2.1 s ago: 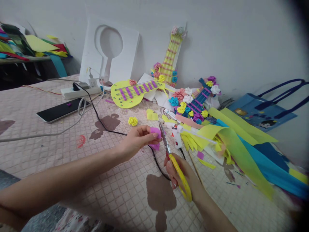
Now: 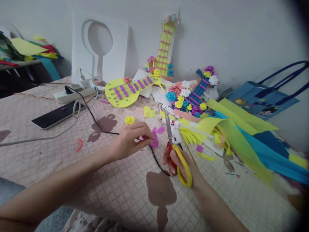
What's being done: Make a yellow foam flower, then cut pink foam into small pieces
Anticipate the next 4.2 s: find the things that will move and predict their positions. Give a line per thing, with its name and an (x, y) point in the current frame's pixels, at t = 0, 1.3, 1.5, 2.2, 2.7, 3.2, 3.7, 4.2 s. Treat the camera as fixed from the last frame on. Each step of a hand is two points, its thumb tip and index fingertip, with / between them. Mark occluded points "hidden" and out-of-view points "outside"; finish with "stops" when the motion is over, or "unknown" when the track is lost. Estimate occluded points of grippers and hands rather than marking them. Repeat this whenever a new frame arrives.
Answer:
yellow and red handled scissors: (173, 146) (181, 149) (182, 149) (180, 150) (176, 152) (178, 151) (174, 152) (174, 152)
small pink foam square: (144, 137) (167, 150) (165, 154) (163, 153) (162, 155) (162, 154) (162, 158) (161, 160)
left hand: (151, 141)/(152, 142) (159, 162)/(168, 159) (157, 156)/(163, 156) (162, 159)/(160, 158) (163, 158)/(158, 155) (163, 158)/(158, 156) (162, 159)/(158, 156) (163, 161)/(160, 151)
right hand: (169, 151)/(166, 156) (167, 155)/(174, 151) (167, 156)/(174, 151) (167, 157)/(172, 152) (163, 160)/(168, 154) (164, 158)/(169, 153) (160, 158)/(167, 155) (161, 158)/(167, 154)

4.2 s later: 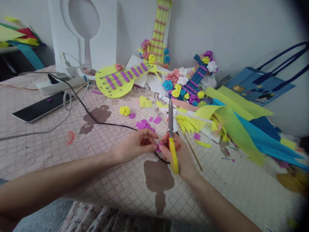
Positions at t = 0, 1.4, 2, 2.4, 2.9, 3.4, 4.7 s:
yellow and red handled scissors: (171, 139) (175, 142) stops
left hand: (160, 149)/(157, 140) (160, 150)/(155, 150) (161, 146)/(156, 149) (161, 146)/(155, 149) (162, 149)/(157, 149) (161, 144)/(158, 150) (162, 149)/(158, 152)

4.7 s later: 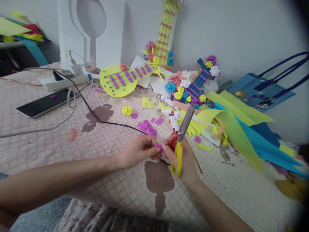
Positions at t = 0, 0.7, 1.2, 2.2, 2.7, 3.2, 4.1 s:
yellow and red handled scissors: (179, 144) (179, 143) (179, 143) (174, 142) (171, 139) (162, 145) (160, 144)
small pink foam square: (159, 147) (160, 147) (161, 148) (162, 142) (150, 125) (147, 112) (147, 116)
left hand: (165, 150)/(160, 153) (164, 149)/(160, 152) (164, 148)/(160, 153) (161, 143)/(157, 145) (153, 125)/(149, 128) (146, 115)/(144, 118) (148, 117)/(146, 120)
right hand: (163, 145)/(169, 143) (164, 145)/(169, 143) (164, 145)/(170, 143) (160, 145)/(166, 144) (164, 147)/(161, 144) (155, 154)/(156, 152) (152, 152)/(154, 152)

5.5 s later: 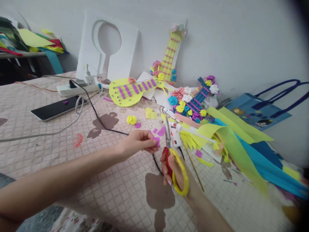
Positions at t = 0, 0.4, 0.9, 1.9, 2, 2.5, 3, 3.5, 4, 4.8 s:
yellow and red handled scissors: (170, 150) (179, 146) (176, 148) (173, 150) (173, 150) (177, 148) (179, 146) (175, 148) (178, 148) (174, 149)
small pink foam square: (156, 142) (160, 157) (160, 159) (158, 163) (159, 163) (162, 160) (164, 156) (164, 155) (163, 154) (161, 152)
left hand: (161, 141)/(155, 145) (163, 159)/(160, 161) (162, 162)/(159, 164) (162, 142)/(170, 137) (162, 140)/(169, 133) (150, 128)/(156, 129) (163, 150)/(162, 150) (167, 155)/(163, 154) (162, 152)/(158, 148) (165, 153)/(159, 149)
right hand: (168, 155)/(162, 163) (166, 156)/(170, 154) (164, 160)/(168, 155) (162, 162)/(165, 159) (162, 161)/(165, 158) (165, 160)/(169, 155) (169, 156)/(172, 151) (163, 157)/(168, 152) (167, 154)/(171, 150) (164, 154)/(169, 151)

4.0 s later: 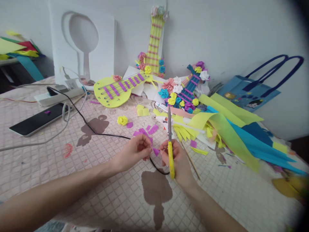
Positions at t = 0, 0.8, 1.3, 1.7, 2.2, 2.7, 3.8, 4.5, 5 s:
yellow and red handled scissors: (170, 143) (167, 145) (171, 142) (170, 142) (166, 145) (166, 146) (168, 146) (164, 148) (168, 145)
small pink foam square: (156, 151) (154, 150) (154, 151) (153, 153) (155, 153) (154, 155) (153, 154) (153, 157) (155, 156)
left hand: (154, 150)/(150, 146) (157, 151)/(151, 147) (152, 151)/(151, 150) (147, 153)/(153, 154) (155, 155)/(152, 155) (156, 154)/(152, 154) (156, 156)/(153, 150) (156, 160)/(153, 151) (157, 158)/(154, 160)
right hand: (160, 151)/(164, 146) (156, 151)/(162, 147) (160, 152)/(164, 148) (159, 151)/(162, 149) (156, 156)/(161, 150) (155, 157)/(160, 151) (155, 155)/(162, 150) (152, 157)/(160, 152) (155, 152)/(163, 149)

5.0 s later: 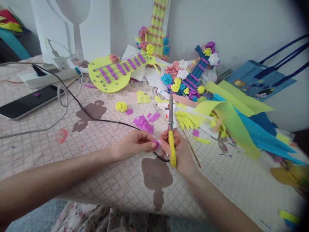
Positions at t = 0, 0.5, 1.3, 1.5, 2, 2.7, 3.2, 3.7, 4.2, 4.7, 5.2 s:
yellow and red handled scissors: (171, 133) (169, 133) (172, 131) (171, 132) (169, 133) (169, 133) (170, 133) (169, 133) (165, 138) (161, 142) (161, 142)
small pink foam square: (156, 144) (155, 145) (155, 141) (154, 141) (154, 143) (155, 145) (155, 145) (155, 140) (145, 124) (143, 118) (143, 117)
left hand: (158, 146)/(155, 148) (157, 144)/(152, 148) (158, 146)/(154, 149) (158, 146)/(154, 149) (157, 147)/(153, 150) (158, 155)/(154, 156) (157, 142)/(153, 146) (158, 145)/(152, 146) (149, 126)/(142, 128) (146, 121)/(141, 124) (146, 120)/(141, 124)
right hand: (157, 139)/(164, 137) (156, 142)/(163, 138) (159, 140)/(164, 138) (158, 141)/(163, 138) (156, 143)/(162, 139) (156, 142)/(163, 138) (156, 143)/(163, 138) (155, 142)/(162, 138) (160, 148)/(159, 147) (154, 154)/(157, 152) (155, 153)/(158, 152)

